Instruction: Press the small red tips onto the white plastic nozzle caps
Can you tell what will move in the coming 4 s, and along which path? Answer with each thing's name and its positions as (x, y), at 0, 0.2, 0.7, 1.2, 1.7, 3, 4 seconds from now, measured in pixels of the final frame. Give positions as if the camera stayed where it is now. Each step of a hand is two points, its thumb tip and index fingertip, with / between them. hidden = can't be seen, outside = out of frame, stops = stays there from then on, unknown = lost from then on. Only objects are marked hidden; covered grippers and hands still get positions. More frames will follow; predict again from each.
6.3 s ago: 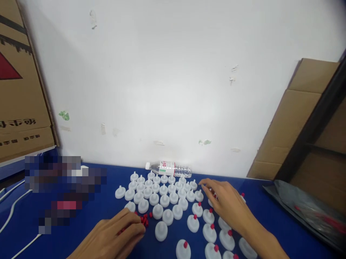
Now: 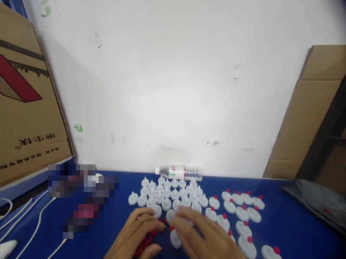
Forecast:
white plastic nozzle cap: hidden (211, 174) (213, 190) hidden hidden (213, 193) (213, 193)
white plastic nozzle cap: hidden hidden hidden hidden hidden (167, 239) (178, 228)
left hand: (159, 245)/(163, 233) (156, 238)/(162, 234) (154, 230)/(163, 229) (157, 231)/(160, 237) (153, 232)/(158, 237) (158, 244)/(161, 241) (156, 235)/(165, 228)

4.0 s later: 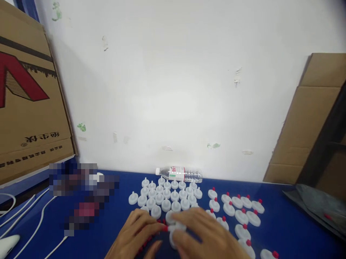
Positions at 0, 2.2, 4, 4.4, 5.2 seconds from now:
white plastic nozzle cap: (177, 227) hidden (204, 207) stops
white plastic nozzle cap: (198, 194) (204, 195) hidden (171, 238) (204, 197)
right hand: (187, 226)/(177, 226) (198, 200)/(198, 191) unknown

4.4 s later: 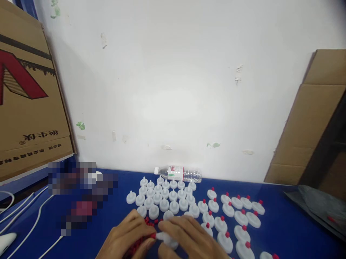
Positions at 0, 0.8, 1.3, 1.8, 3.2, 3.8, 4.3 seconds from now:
white plastic nozzle cap: (168, 239) (203, 196) stops
white plastic nozzle cap: hidden hidden hidden (180, 220) (211, 175) (218, 192) hidden
left hand: (154, 236)/(159, 237) (150, 229)/(157, 229) unknown
right hand: (176, 234)/(165, 241) (202, 195)/(199, 200) (191, 188)/(189, 188) (181, 221)/(170, 210) (211, 178)/(204, 171) (219, 179)/(213, 186) (194, 197)/(196, 212)

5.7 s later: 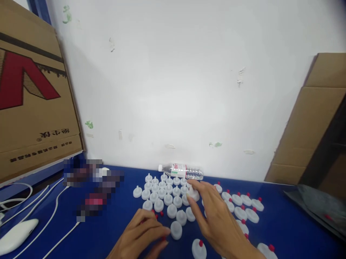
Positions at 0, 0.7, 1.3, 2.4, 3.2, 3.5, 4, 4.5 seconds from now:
white plastic nozzle cap: (193, 194) (169, 232) (169, 232) (197, 202) hidden hidden (196, 211) (196, 211)
white plastic nozzle cap: hidden hidden hidden hidden (192, 194) (189, 206) (171, 225) (166, 235)
left hand: (162, 238)/(171, 234) (157, 231)/(163, 231) (158, 229)/(161, 241) (152, 223)/(163, 217) (160, 223)/(167, 224) (157, 218)/(165, 216) (156, 221)/(170, 219) (157, 233)/(161, 236)
right hand: (192, 200)/(187, 183) (175, 229)/(162, 214) (170, 235)/(159, 208) (196, 195)/(198, 199) (191, 201)/(188, 191) (188, 203)/(182, 197) (175, 227)/(162, 209) (177, 228)/(153, 228)

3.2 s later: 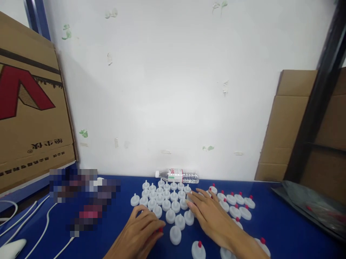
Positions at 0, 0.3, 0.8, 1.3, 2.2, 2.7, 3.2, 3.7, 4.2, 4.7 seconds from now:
white plastic nozzle cap: (190, 197) (188, 207) (172, 227) (167, 236) (194, 200) stops
white plastic nozzle cap: hidden hidden hidden (190, 218) (190, 218) (190, 218) (188, 211) (181, 217) (174, 233) (171, 236)
left hand: (160, 229)/(167, 230) (158, 224)/(165, 221) (157, 227)/(170, 223) (158, 239)/(162, 243) (152, 233)/(157, 236) (152, 234)/(160, 233) (156, 238)/(164, 243) (156, 232)/(161, 238) (160, 234)/(168, 234) (161, 235)/(167, 228)
right hand: (190, 204)/(186, 196) (187, 206)/(180, 200) (175, 231)/(162, 213) (177, 231)/(154, 233) (196, 200)/(190, 198) (189, 225)/(187, 214) (189, 217)/(186, 208) (179, 222)/(176, 215) (169, 241)/(164, 228) (169, 247)/(165, 225)

